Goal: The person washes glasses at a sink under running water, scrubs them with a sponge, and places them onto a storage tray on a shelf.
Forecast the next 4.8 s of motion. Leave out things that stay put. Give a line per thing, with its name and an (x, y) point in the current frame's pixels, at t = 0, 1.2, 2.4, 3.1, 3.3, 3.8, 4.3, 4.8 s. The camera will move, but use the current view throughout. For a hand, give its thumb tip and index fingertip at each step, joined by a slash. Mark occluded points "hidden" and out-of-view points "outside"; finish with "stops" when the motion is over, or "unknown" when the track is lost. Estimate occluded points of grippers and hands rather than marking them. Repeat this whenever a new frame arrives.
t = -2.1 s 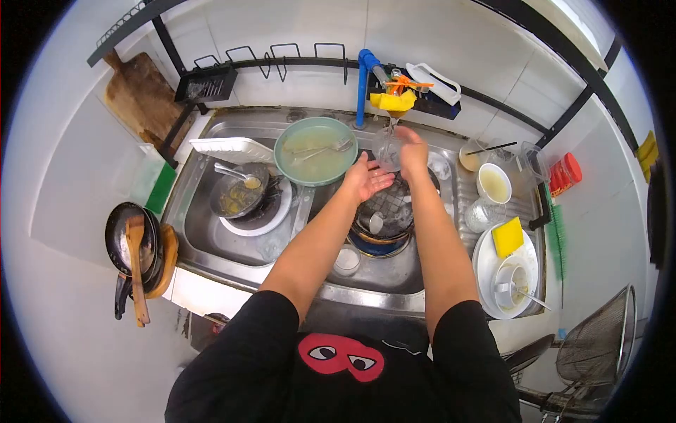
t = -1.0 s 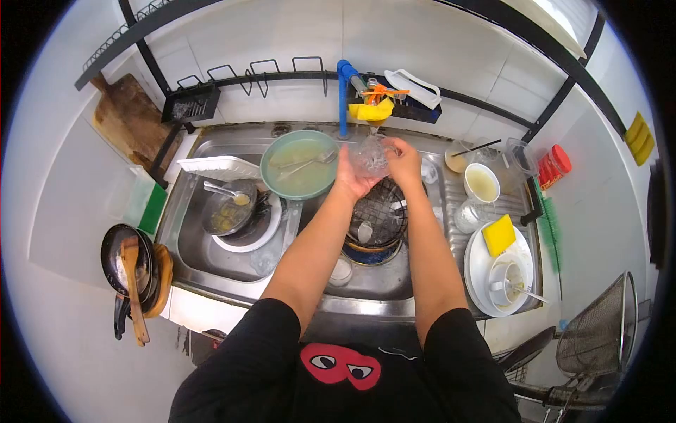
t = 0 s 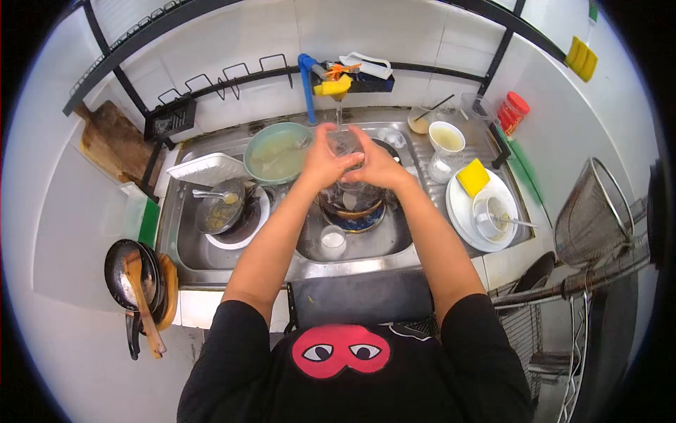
clear glass mug: (344, 150) (400, 214) hidden hidden hidden hidden hidden hidden
left hand: (357, 158)/(334, 127) (387, 248)/(395, 184) unknown
right hand: (345, 178)/(350, 127) (370, 242)/(426, 199) unknown

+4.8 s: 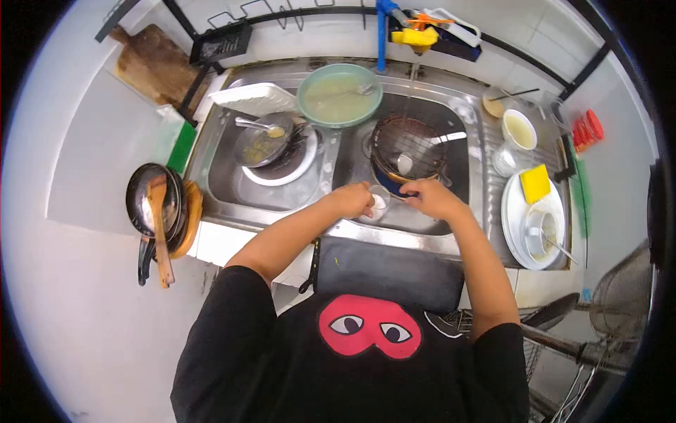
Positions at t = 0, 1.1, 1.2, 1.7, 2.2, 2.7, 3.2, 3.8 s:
clear drinking glass: (375, 202) (416, 107) (413, 106) (397, 81) (411, 93) (417, 92) (414, 100) (401, 90)
left hand: (370, 218)/(365, 210) (401, 88)/(404, 99) (398, 87)/(408, 100) (383, 68)/(395, 70) (402, 65)/(392, 68) (420, 71)/(409, 67) (404, 68)/(404, 71) (379, 79)/(398, 89)
right hand: (408, 201)/(402, 190) (439, 94)/(435, 97) (431, 88)/(432, 88) (418, 64)/(421, 62) (436, 79)/(426, 81) (442, 87)/(423, 87) (429, 87)/(414, 97) (406, 70)/(413, 76)

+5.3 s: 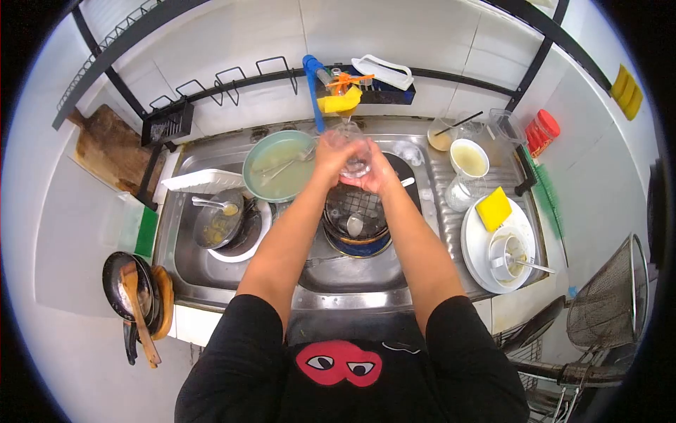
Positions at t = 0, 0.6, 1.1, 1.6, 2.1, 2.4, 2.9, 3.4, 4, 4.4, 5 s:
clear drinking glass: (351, 153) (349, 157) (350, 166) (341, 166) (341, 171) (342, 180) (318, 203) (319, 214) (392, 299) hidden hidden
left hand: (365, 147)/(343, 133) (360, 153)/(340, 133) (336, 142)/(350, 148) (328, 142)/(340, 149) (345, 190)/(335, 146) (349, 203)/(341, 152) (324, 226)/(319, 172) (321, 225)/(319, 176) (386, 325)/(413, 252) unknown
right hand: (370, 141)/(349, 149) (368, 143)/(349, 149) (353, 136)/(346, 140) (345, 155)/(345, 158) (339, 202)/(354, 161) (340, 215)/(360, 160) (384, 218)/(381, 203) (391, 246)/(392, 234) (400, 373)/(456, 381) unknown

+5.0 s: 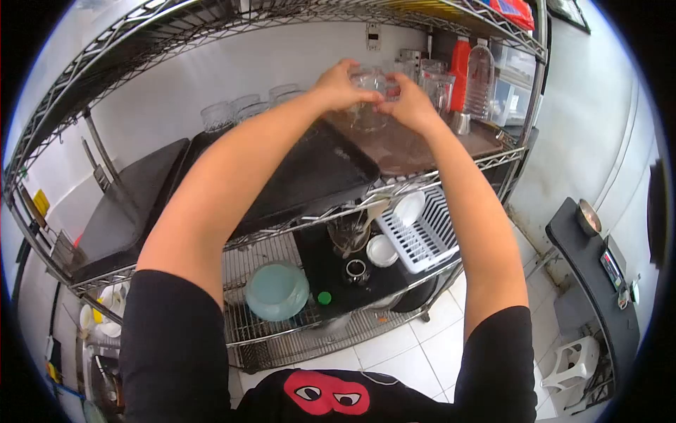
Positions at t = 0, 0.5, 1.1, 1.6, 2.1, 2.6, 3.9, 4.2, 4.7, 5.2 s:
clear patterned glass mug: (97, 330) (97, 330) (97, 330) (97, 330) (97, 332) (86, 380) (96, 389) (92, 394) (87, 391) (87, 386)
left hand: (376, 99)/(354, 63) (382, 106)/(362, 75) (143, 193)/(129, 165) (100, 379)/(98, 376) (99, 412)/(100, 410) (90, 390)/(82, 389) (84, 394)/(91, 386) (86, 402)/(89, 394) (86, 402)/(84, 390) (78, 383)/(75, 388)
right hand: (376, 110)/(389, 80) (377, 114)/(389, 91) (340, 158)/(338, 130) (102, 363)/(95, 359) (97, 332)/(93, 327) (80, 375)/(79, 371) (83, 384)/(89, 384) (79, 387)/(82, 385) (86, 392)/(85, 391) (81, 375)/(85, 381)

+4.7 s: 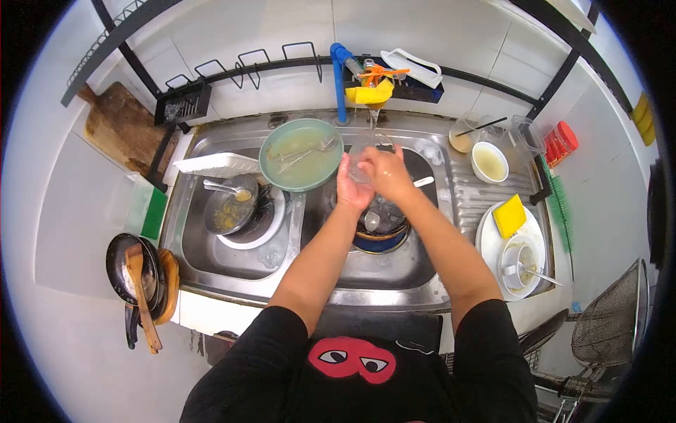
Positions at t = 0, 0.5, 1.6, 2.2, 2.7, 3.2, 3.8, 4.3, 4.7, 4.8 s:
clear patterned glass mug: (364, 162) (375, 162) (365, 163) (369, 155) (376, 151) (349, 143) (366, 177) (351, 213) (356, 238) (382, 279)
left hand: (338, 155)/(363, 151) (376, 157)/(360, 137) (344, 154)/(366, 158) (348, 144)/(367, 142) (356, 137)/(371, 138) (364, 153)/(338, 119) (372, 199)/(360, 131) (341, 220)/(339, 169) (348, 240)/(361, 200) (364, 275)/(393, 236)
right hand: (364, 173)/(364, 166) (393, 149)/(383, 156) (370, 177)/(370, 171) (367, 160)/(366, 152) (405, 143)/(395, 141) (373, 158)/(371, 149) (362, 210)/(384, 148) (414, 223)/(410, 207) (401, 284)/(410, 260) (400, 316)/(426, 290)

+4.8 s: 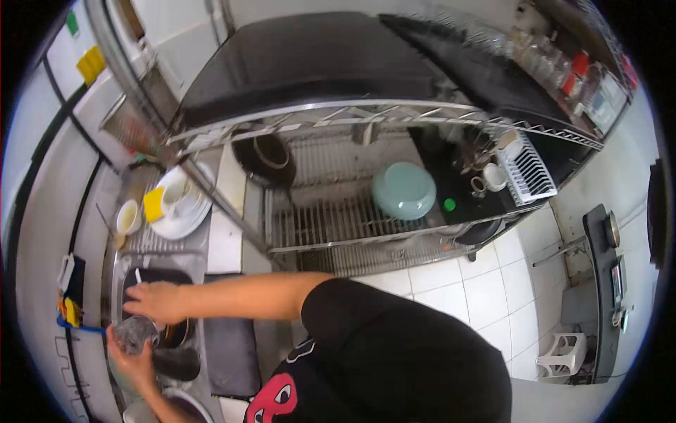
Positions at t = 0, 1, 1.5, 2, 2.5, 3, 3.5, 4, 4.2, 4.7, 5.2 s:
clear patterned glass mug: (135, 334) (578, 96) (575, 98) (566, 95) (581, 109) (589, 102) (584, 107) (588, 106) (581, 95) hidden hidden
left hand: (143, 344)/(109, 325) (584, 105)/(582, 74) (584, 108)/(578, 77) (579, 106)/(570, 75) (598, 94)/(582, 79) (591, 88)/(575, 76) (585, 86)/(571, 76) (576, 81)/(569, 74) (565, 63)/(556, 53) (138, 265)/(135, 250) (126, 270)/(125, 260)
right hand: (159, 323)/(131, 308) (592, 117)/(594, 105) (582, 112)/(586, 103) (578, 98)/(576, 95) (582, 107)/(590, 96) (587, 99)/(598, 94) (580, 104)/(590, 96) (587, 97)/(597, 90) (582, 85)/(586, 77) (470, 209)/(468, 209) (442, 158)/(439, 143)

